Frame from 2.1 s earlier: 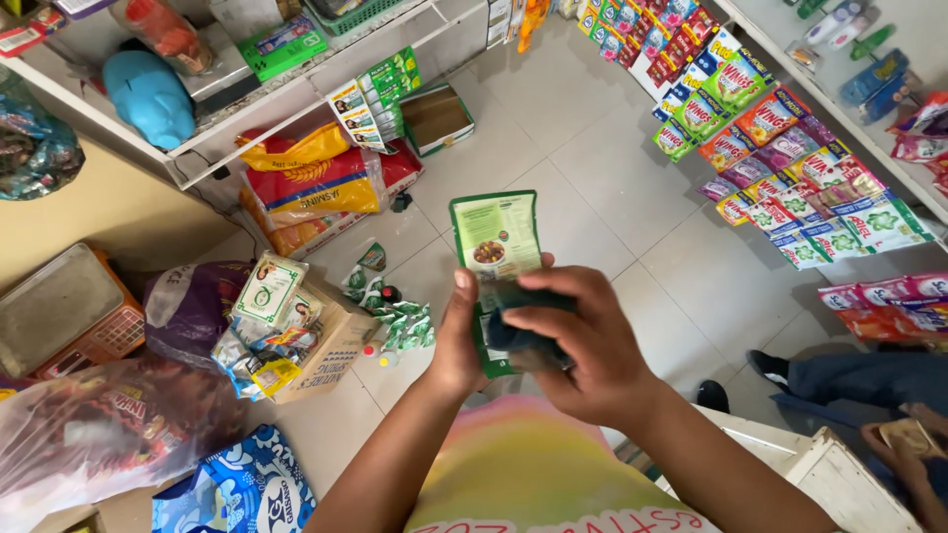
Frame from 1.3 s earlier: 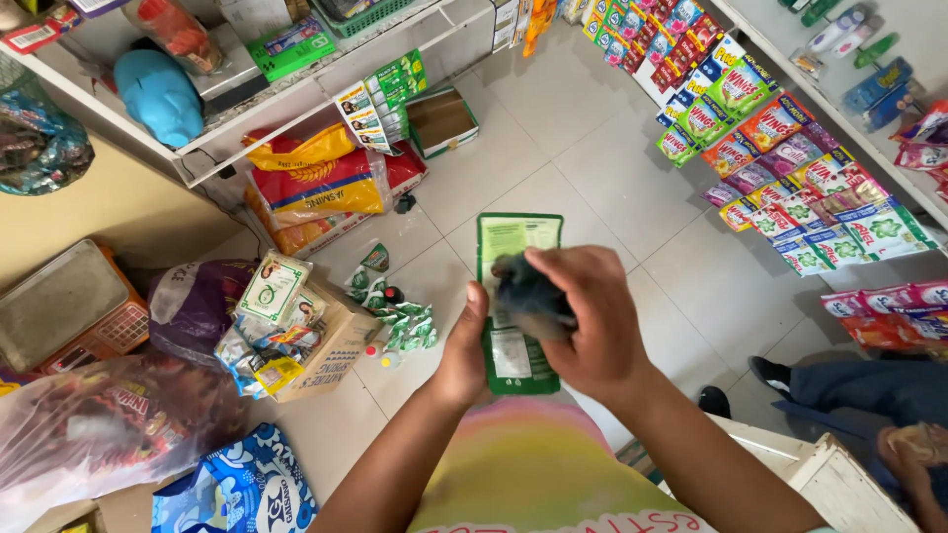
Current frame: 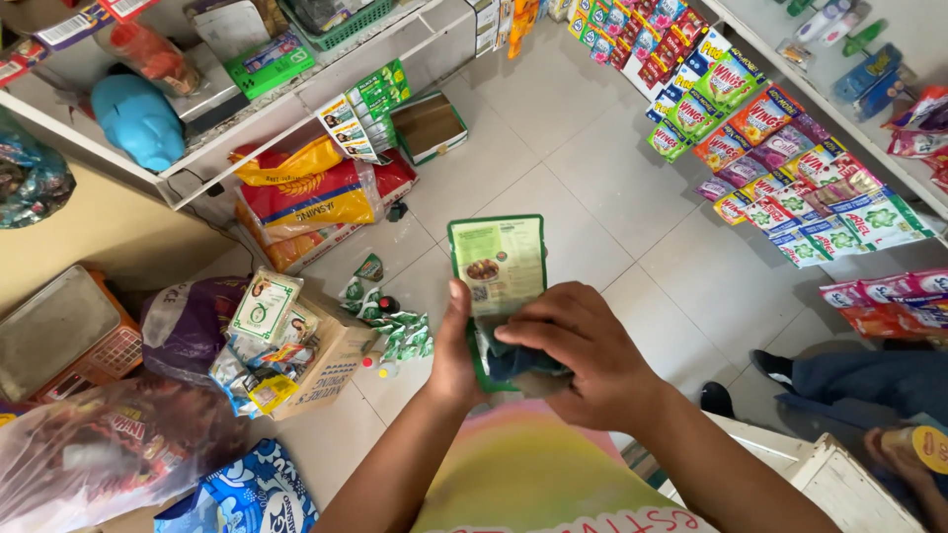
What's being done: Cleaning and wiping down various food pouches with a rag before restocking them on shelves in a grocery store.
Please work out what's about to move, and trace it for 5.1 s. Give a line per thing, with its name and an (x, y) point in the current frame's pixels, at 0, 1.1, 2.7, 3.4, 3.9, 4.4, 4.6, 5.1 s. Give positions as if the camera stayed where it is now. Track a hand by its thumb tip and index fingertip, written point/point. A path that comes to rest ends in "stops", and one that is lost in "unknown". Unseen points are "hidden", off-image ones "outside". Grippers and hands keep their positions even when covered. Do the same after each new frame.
green Del Monte pineapple chunks pouch: (502, 299) (599, 174) outside outside outside outside outside outside
dark teal rag: (521, 360) (636, 180) outside outside outside outside outside (619, 4)
left hand: (450, 283)/(524, 268) (601, 175)/(617, 150) outside outside outside outside outside outside
right hand: (522, 378)/(504, 334) (642, 208)/(660, 146) outside outside outside outside outside outside

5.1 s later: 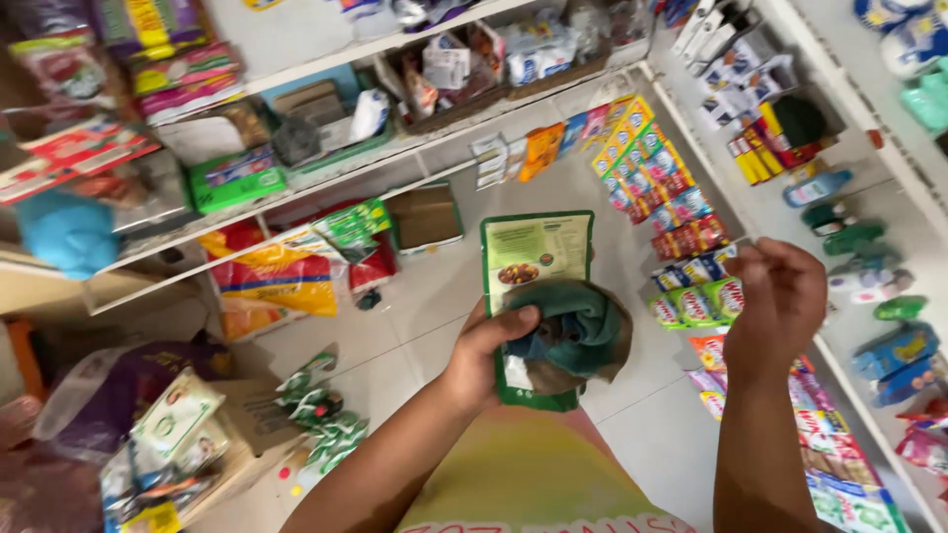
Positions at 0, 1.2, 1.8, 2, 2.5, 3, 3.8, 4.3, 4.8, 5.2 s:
green Del Monte pineapple chunks pouch: (538, 303) outside outside outside outside outside outside outside outside outside
dark teal rag: (570, 332) outside outside outside outside outside outside outside outside outside
left hand: (525, 314)/(563, 283) outside outside outside outside outside outside outside outside outside
right hand: (749, 272)/(761, 258) outside outside outside outside outside outside outside outside outside

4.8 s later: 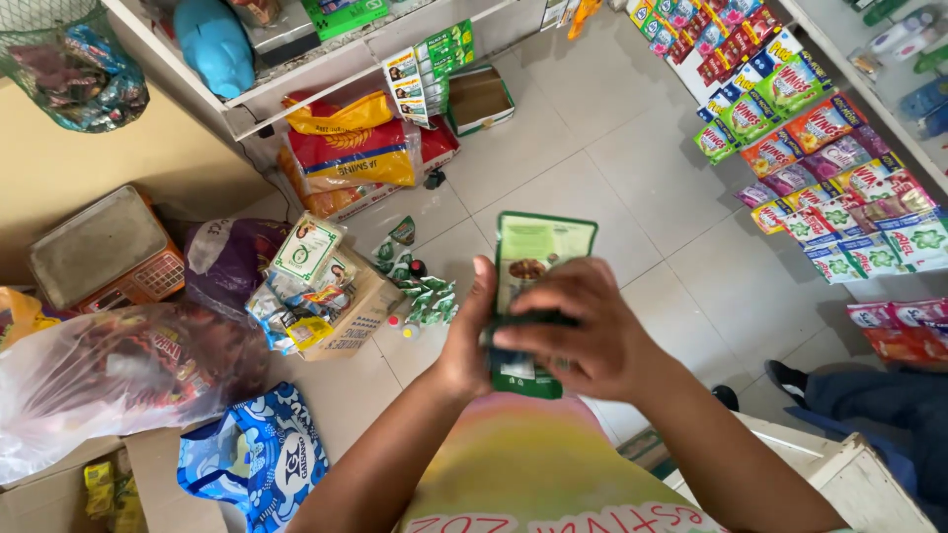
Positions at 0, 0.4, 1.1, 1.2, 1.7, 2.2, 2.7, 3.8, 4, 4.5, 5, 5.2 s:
green Del Monte pineapple chunks pouch: (536, 296) (503, 269) (550, 172) (573, 154) (549, 92) outside outside outside outside outside outside outside
dark teal rag: (526, 329) (522, 343) (589, 208) (612, 185) (612, 76) outside outside outside outside outside outside outside
left hand: (466, 256)/(552, 263) (437, 246)/(524, 234) (547, 166)/(527, 135) (558, 152)/(541, 117) (516, 105)/(488, 71) outside outside outside outside outside outside outside
right hand: (536, 343)/(505, 334) (536, 361)/(511, 338) (569, 250)/(575, 182) (589, 213)/(590, 162) (586, 96)/(577, 83) outside outside outside outside outside outside outside

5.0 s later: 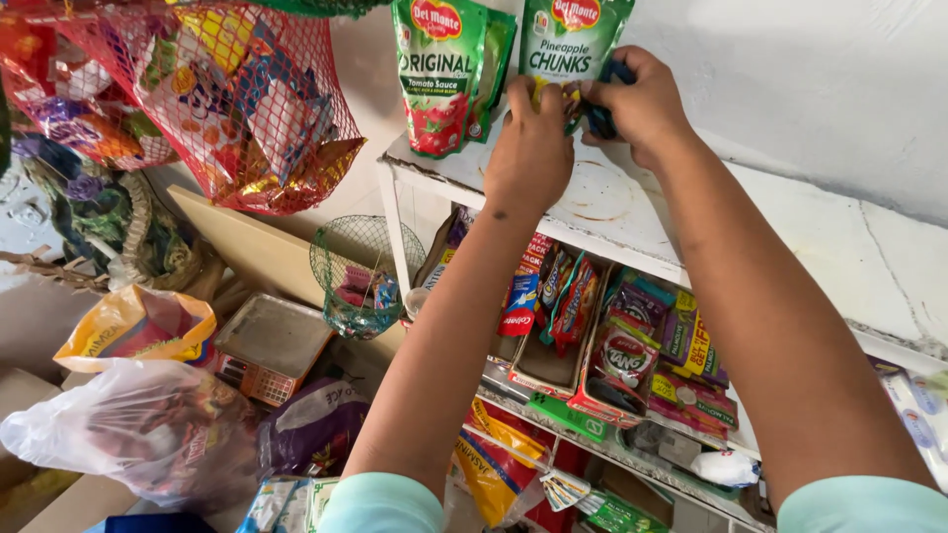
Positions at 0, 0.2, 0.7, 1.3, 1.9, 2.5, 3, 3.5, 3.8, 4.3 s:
green Del Monte pineapple chunks pouch: (564, 53) (563, 51) (555, 55) (541, 57) hidden hidden hidden hidden hidden hidden
dark teal rag: (604, 98) (604, 92) (598, 77) (595, 77) (629, 324) outside outside outside outside outside
left hand: (564, 140)/(553, 94) (570, 142)/(553, 95) (540, 136)/(549, 86) (541, 123)/(540, 84) (599, 321)/(587, 283) outside outside outside outside outside
right hand: (583, 85)/(594, 67) (582, 80)/(592, 63) (572, 99)/(587, 70) (571, 104)/(595, 70) (625, 306)/(629, 283) outside outside outside outside outside

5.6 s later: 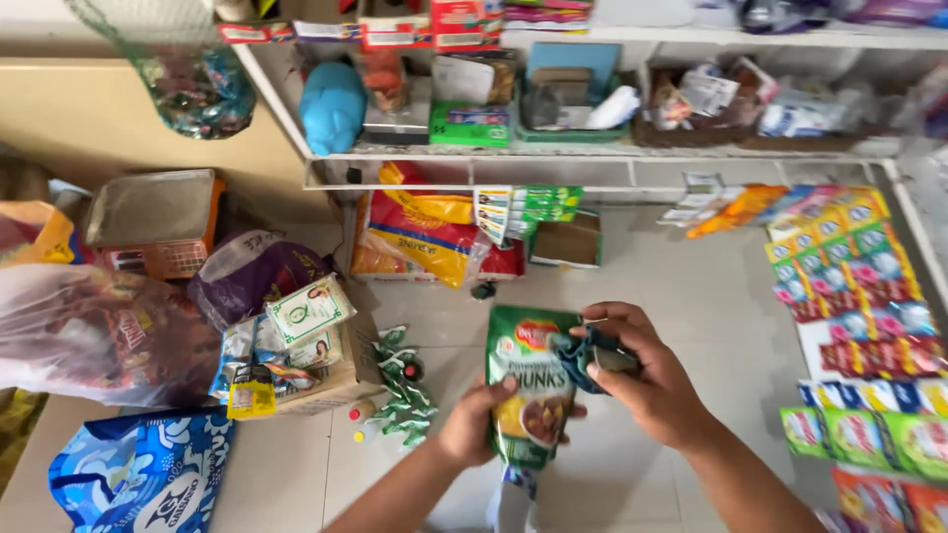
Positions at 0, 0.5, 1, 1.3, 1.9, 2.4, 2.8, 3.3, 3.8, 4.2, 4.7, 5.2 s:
dark teal rag: (592, 357) outside (769, 513) outside outside outside outside outside outside outside outside outside
left hand: (513, 379)/(557, 362) (637, 420)/(708, 396) (633, 448)/(703, 437) (681, 479)/(742, 430) outside outside outside outside outside outside outside outside
right hand: (596, 373)/(577, 342) outside outside/(810, 519) outside outside outside outside outside outside outside outside outside

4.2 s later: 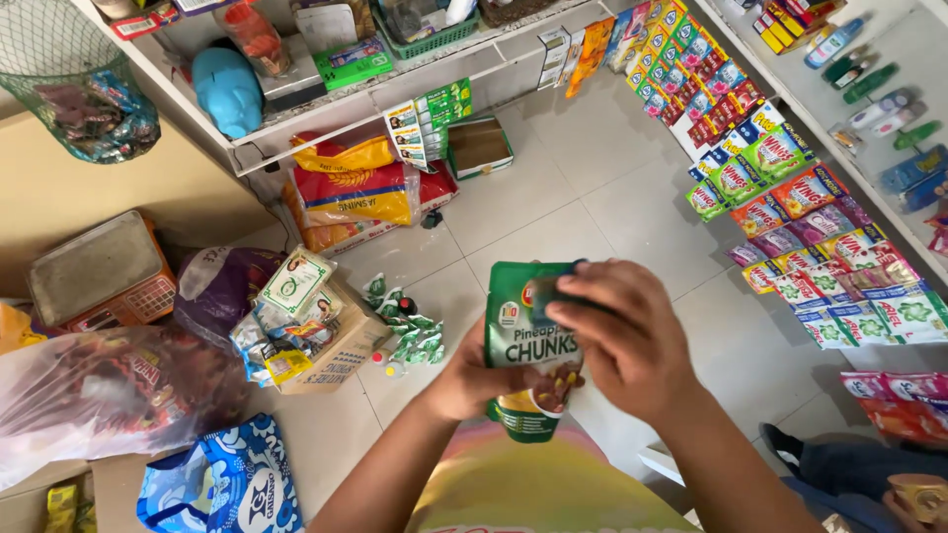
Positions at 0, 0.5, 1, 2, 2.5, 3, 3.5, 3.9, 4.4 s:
dark teal rag: (557, 296) (559, 300) (557, 295) (522, 287) (537, 282) (531, 278) (562, 287) (590, 260) (590, 265)
green Del Monte pineapple chunks pouch: (532, 349) (525, 341) (510, 324) (542, 344) (545, 344) (541, 339) (549, 335) (564, 315) (581, 298)
left hand: (540, 381)/(559, 320) (528, 373)/(550, 316) (511, 356)/(528, 296) (546, 370)/(562, 339) (538, 369)/(564, 322) (547, 367)/(564, 325) (541, 360)/(559, 290) (540, 367)/(562, 275) (579, 384)/(572, 266)
right hand: (575, 322)/(556, 307) (569, 328)/(549, 315) (568, 335)/(534, 308) (551, 312)/(526, 301) (568, 317)/(543, 300) (560, 306)/(539, 291) (566, 314)/(559, 276) (595, 286)/(594, 244) (579, 292)/(593, 252)

